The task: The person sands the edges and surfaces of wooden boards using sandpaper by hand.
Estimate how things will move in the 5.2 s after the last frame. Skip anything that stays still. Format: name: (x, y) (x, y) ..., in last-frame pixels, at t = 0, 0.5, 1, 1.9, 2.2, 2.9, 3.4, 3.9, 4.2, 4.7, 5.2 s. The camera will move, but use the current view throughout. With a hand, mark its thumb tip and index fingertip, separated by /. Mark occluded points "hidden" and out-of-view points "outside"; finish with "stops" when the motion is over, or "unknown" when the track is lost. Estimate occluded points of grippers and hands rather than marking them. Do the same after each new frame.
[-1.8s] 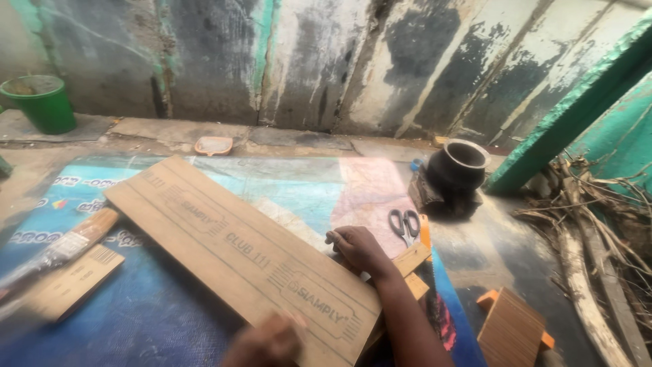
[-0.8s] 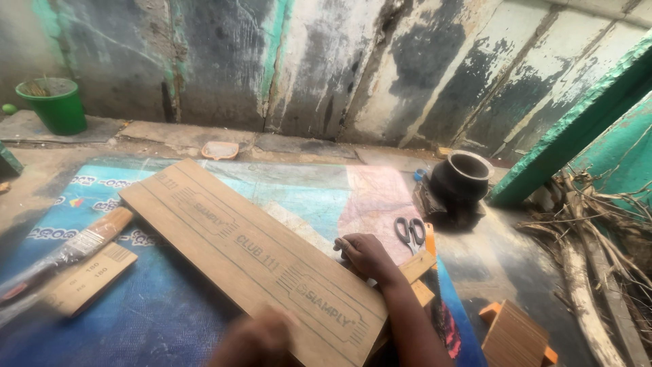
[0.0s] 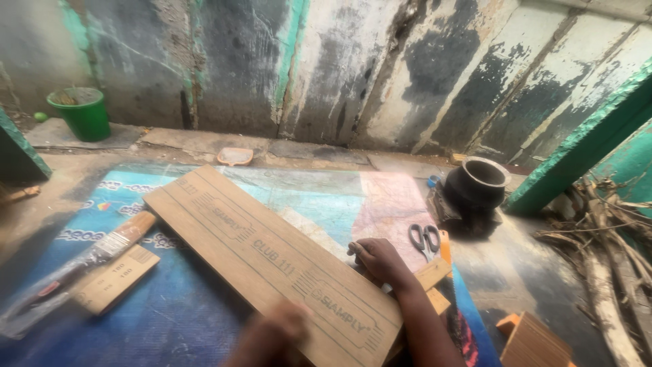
small folded sandpaper piece: (304, 309) (291, 286) (273, 267) (243, 247) (330, 313) (249, 235) (269, 248) (290, 256) (341, 294) (321, 266) (339, 269)
left hand: (284, 319)/(284, 320) (289, 309)/(288, 304) (265, 284)/(268, 290) (241, 253)/(240, 255) (322, 312)/(324, 317) (251, 237)/(250, 244) (264, 248)/(267, 259) (284, 257)/(280, 267) (336, 296)/(334, 305) (312, 273)/(308, 284) (330, 276)/(331, 284)

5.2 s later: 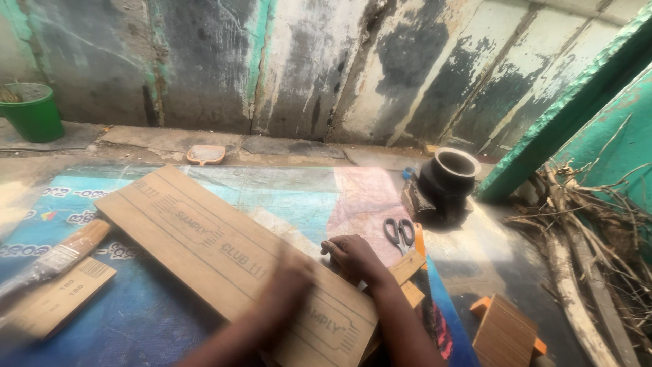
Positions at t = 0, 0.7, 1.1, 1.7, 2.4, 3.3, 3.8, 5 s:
small folded sandpaper piece: (311, 270) (362, 300) (328, 268) (316, 271) (316, 310) (191, 236) (183, 244) (145, 240)
left hand: (302, 278)/(303, 287) (353, 309)/(350, 311) (329, 282)/(325, 290) (323, 290)/(318, 297) (311, 302)/(313, 310) (189, 230)/(199, 235) (186, 239)/(186, 241) (150, 234)/(151, 238)

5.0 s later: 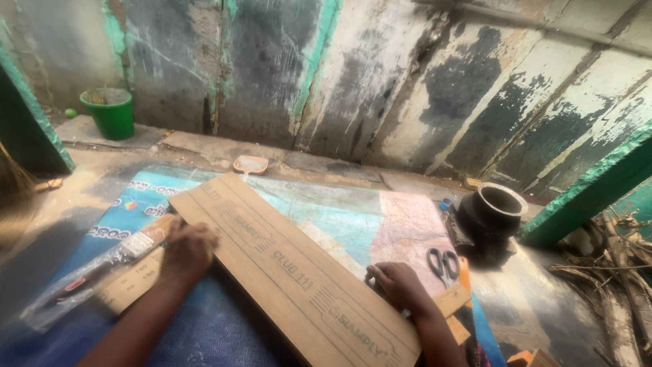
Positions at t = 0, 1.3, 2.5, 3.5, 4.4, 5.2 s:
small folded sandpaper piece: (214, 241) (236, 239) (302, 257) (297, 250) (256, 260) (270, 226)
left hand: (219, 236)/(219, 240) (235, 233)/(239, 242) (250, 262)/(251, 253) (224, 248)/(203, 218) (221, 249)/(200, 218) (207, 240)/(193, 223)
right hand: (370, 268)/(369, 281) (369, 271)/(368, 285) (296, 261)/(299, 260) (291, 254)/(291, 260) (261, 251)/(260, 254) (262, 233)/(261, 236)

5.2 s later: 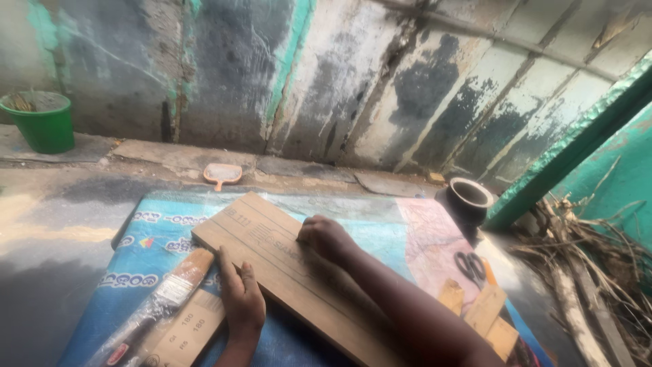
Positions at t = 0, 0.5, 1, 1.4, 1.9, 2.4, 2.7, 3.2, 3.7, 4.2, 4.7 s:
small folded sandpaper piece: (302, 241) (259, 279) (283, 221) (269, 223) (234, 253) (253, 213) (250, 209) (201, 235) (236, 204) (192, 235) (246, 262)
left hand: (246, 265)/(221, 247) (235, 258)/(217, 243) (235, 258)/(217, 243) (234, 259)/(214, 247) (231, 258)/(206, 249) (226, 264)/(200, 252) (227, 262)/(199, 251) (230, 259)/(202, 247) (230, 260)/(206, 249) (228, 260)/(203, 249) (225, 262)/(202, 250)
right hand: (294, 249)/(293, 252) (272, 268)/(267, 269) (277, 226)/(278, 233) (268, 221)/(268, 227) (238, 249)/(237, 253) (245, 215)/(249, 220) (251, 209)/(253, 213) (216, 227)/(219, 232) (226, 207)/(226, 210) (200, 222)/(205, 228) (246, 263)/(248, 266)

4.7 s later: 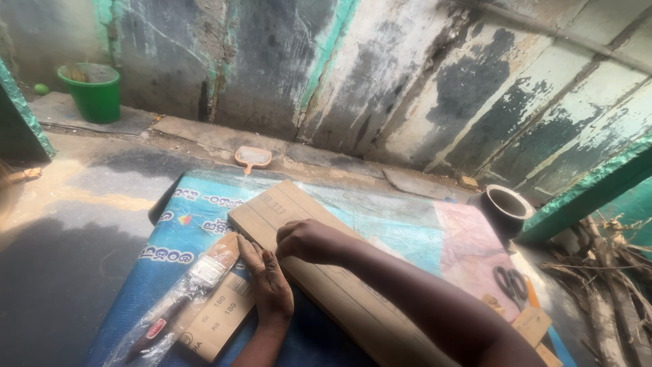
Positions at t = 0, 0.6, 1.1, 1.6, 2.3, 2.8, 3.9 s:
small folded sandpaper piece: (280, 253) (263, 243) (232, 215) (336, 306) (361, 337) (321, 282) hidden
paintbrush in plastic wrapper: (195, 282) (195, 282) (195, 282) (195, 282) (195, 282) (195, 282) (288, 287)
folded 180-grit sandpaper sheet: (220, 314) (220, 314) (220, 314) (220, 314) (220, 314) (220, 314) (253, 266)
left hand: (264, 252)/(240, 237) (263, 251)/(237, 236) (264, 253)/(238, 235) (266, 253)/(240, 236) (269, 255)/(243, 237) (270, 257)/(246, 236) (304, 270)/(294, 236)
right hand: (280, 254)/(282, 258) (261, 245)/(260, 249) (230, 206)/(237, 218) (335, 307)/(335, 313) (361, 332)/(363, 341) (326, 274)/(328, 281) (431, 306)/(425, 299)

